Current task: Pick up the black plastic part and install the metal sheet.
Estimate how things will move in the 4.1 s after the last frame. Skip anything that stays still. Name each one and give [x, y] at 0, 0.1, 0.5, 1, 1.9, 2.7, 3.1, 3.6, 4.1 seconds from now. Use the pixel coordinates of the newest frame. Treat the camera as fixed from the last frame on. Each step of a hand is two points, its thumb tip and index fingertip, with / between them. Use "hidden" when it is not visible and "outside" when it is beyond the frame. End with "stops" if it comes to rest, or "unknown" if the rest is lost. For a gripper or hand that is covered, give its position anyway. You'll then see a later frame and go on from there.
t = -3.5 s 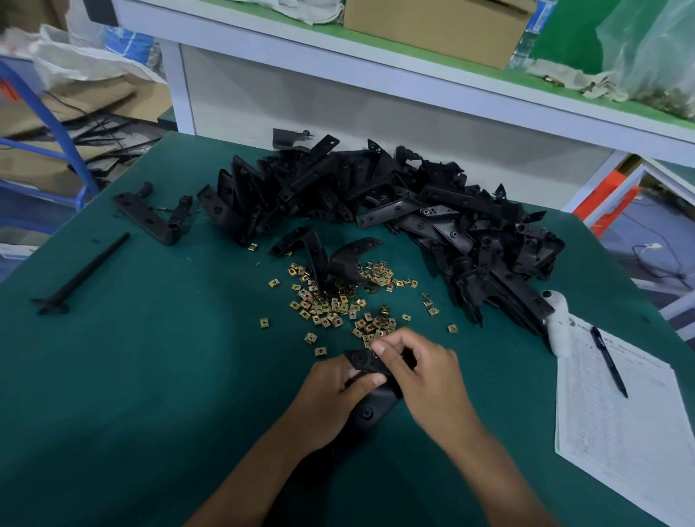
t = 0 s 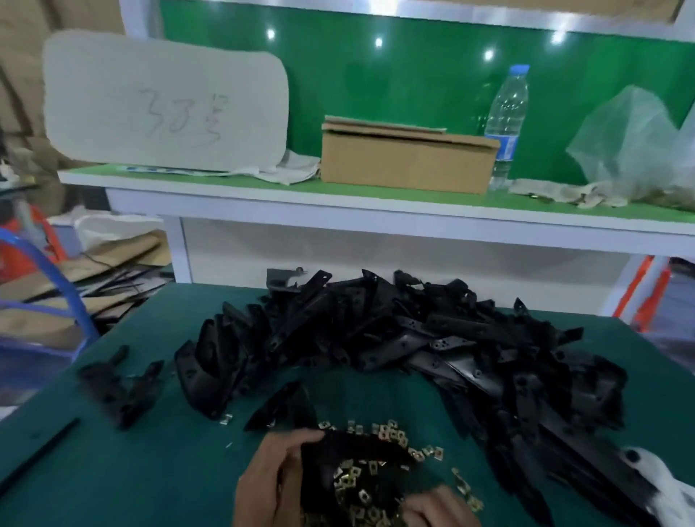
black plastic bracket: hidden hidden [339, 474] outside outside outside outside outside outside
brass metal clip: hidden hidden hidden [428, 501] outside outside outside [366, 525] [369, 526]

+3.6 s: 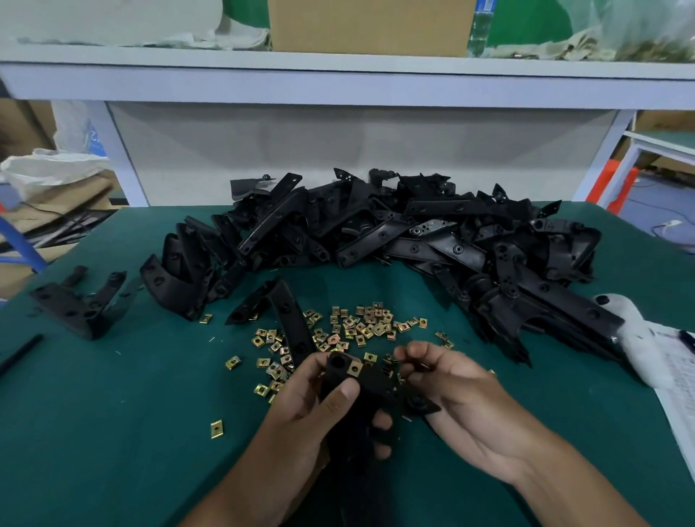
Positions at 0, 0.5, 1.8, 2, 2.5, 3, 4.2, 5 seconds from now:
black plastic bracket: [353, 424] [354, 423] [345, 408] [343, 403] [342, 403] [340, 404] [350, 400] outside
brass metal clip: [354, 368] [357, 370] [352, 372] [349, 367] [351, 369] [351, 371] [340, 355] outside
brass metal clip: hidden [414, 360] [414, 347] [403, 350] [390, 376] [388, 384] [378, 369] outside
left hand: [363, 384]/[360, 381] [369, 391]/[359, 373] [376, 408]/[360, 380] [382, 402]/[357, 375] [383, 408]/[357, 377] [378, 408]/[355, 378] [352, 379]/[345, 357] outside
right hand: [409, 391]/[399, 361] [408, 359]/[388, 346] [416, 342]/[405, 349] [407, 351]/[398, 346] [394, 368]/[387, 369] [394, 379]/[383, 377] [371, 390]/[372, 362] outside

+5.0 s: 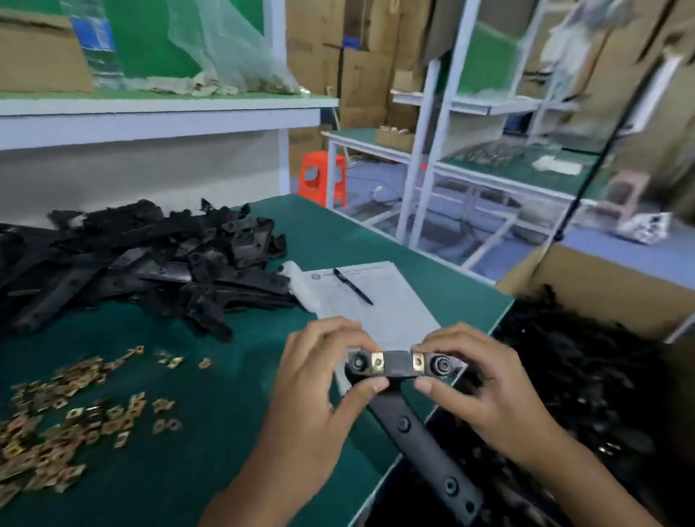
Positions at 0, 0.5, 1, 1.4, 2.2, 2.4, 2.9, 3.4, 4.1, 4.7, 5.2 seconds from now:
black plastic bracket: outside outside outside outside outside outside [14, 514] [17, 514] [5, 512] [8, 499] outside
brass metal clip: hidden hidden hidden hidden [109, 385] [92, 394] [63, 427] [65, 430] [56, 437] [36, 446] outside
left hand: [384, 374]/[381, 349] [489, 430]/[481, 399] outside outside [7, 485]/outside outside/[29, 436] [37, 461]/[32, 446] [42, 462]/[37, 441] [32, 460]/[19, 445] [24, 459]/[11, 452] [4, 439]/outside

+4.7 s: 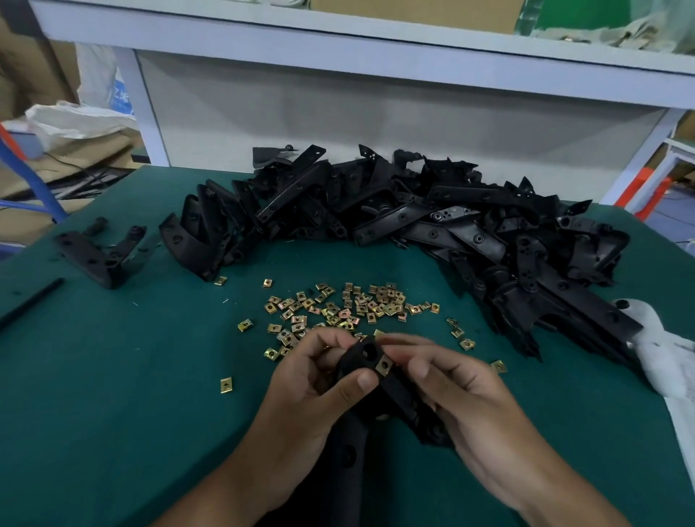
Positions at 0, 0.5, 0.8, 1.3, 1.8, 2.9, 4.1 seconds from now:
black plastic bracket: [364, 407] [354, 381] [343, 371] [331, 372] [333, 375] [346, 388] [345, 385]
brass metal clip: [383, 366] [356, 336] [344, 330] [337, 328] [340, 335] [363, 348] [363, 349]
brass metal clip: hidden hidden hidden [428, 340] [418, 345] [403, 364] [398, 372]
left hand: [385, 380]/[365, 358] [357, 339]/[333, 331] [350, 343]/[322, 325] [331, 336]/[341, 316] [361, 383]/[358, 337] [395, 405]/[379, 359] [390, 389]/[371, 361]
right hand: [407, 357]/[381, 352] [384, 394]/[383, 352] [401, 372]/[392, 327] [434, 342]/[416, 322] [423, 351]/[407, 333] [410, 359]/[401, 354] [403, 367]/[392, 375]

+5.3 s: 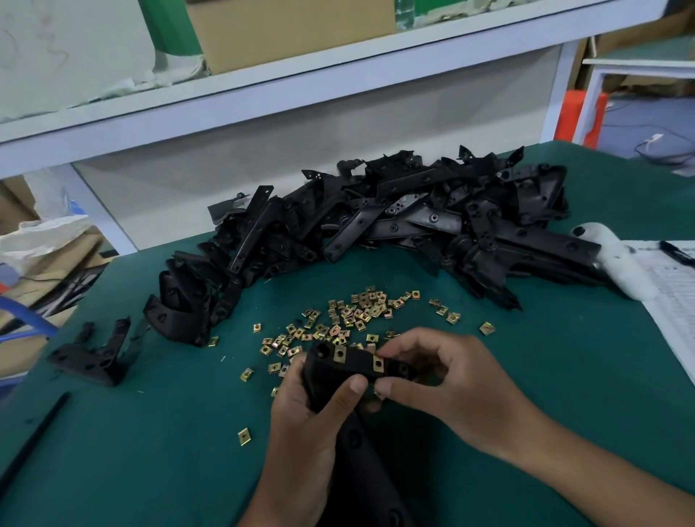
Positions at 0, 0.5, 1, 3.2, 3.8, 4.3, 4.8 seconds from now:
black plastic bracket: [347, 413] [390, 417] hidden hidden hidden hidden hidden
black plastic bracket: [255, 234] [255, 234] hidden [276, 220] [265, 261] [331, 375] [383, 413]
brass metal clip: [340, 354] [347, 367] outside hidden hidden hidden hidden
brass metal clip: [379, 364] [395, 365] hidden hidden hidden hidden hidden
left hand: [370, 379]/[354, 357] [379, 401]/[349, 348] outside [324, 256]/[307, 224] [263, 263]/[270, 245] [338, 355]/[364, 372] [385, 387]/[394, 355]
right hand: [375, 387]/[377, 362] [397, 383]/[396, 356] unknown

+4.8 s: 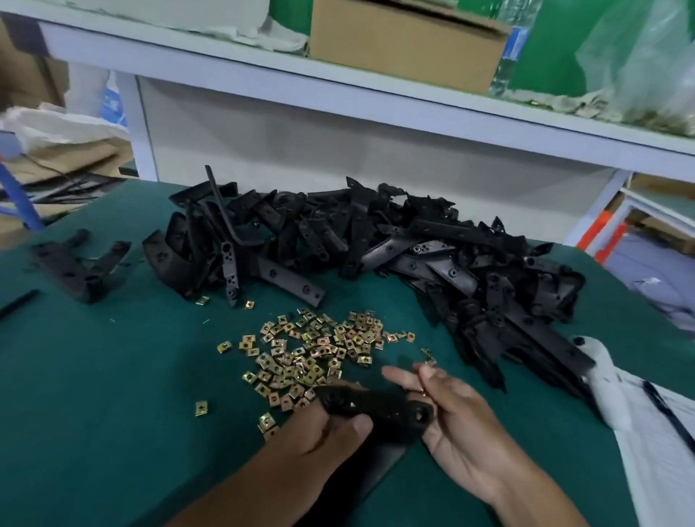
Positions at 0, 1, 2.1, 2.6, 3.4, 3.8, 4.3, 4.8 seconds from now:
black plastic bracket: [369, 446] [355, 501] [354, 496] [353, 476] [340, 495] [340, 498] [339, 496] [346, 469]
brass metal clip: [421, 375] [379, 410] [378, 420] [349, 407] [352, 413] [356, 416] [355, 413] [350, 397]
brass metal clip: hidden hidden hidden [411, 382] [401, 394] [392, 407] [393, 419] [388, 400]
left hand: [370, 418]/[385, 390] [390, 452]/[371, 464] [386, 442]/[388, 413] [385, 444]/[385, 414] [384, 444]/[380, 424] [387, 448]/[373, 444] [386, 442]/[374, 437] [372, 427]/[363, 389]
right hand: [422, 361]/[400, 366] [385, 408]/[382, 410] [402, 395]/[380, 403] [416, 382]/[396, 358] [401, 394]/[400, 390] [391, 408]/[394, 408] [394, 412]/[396, 417] [387, 422]/[383, 395]

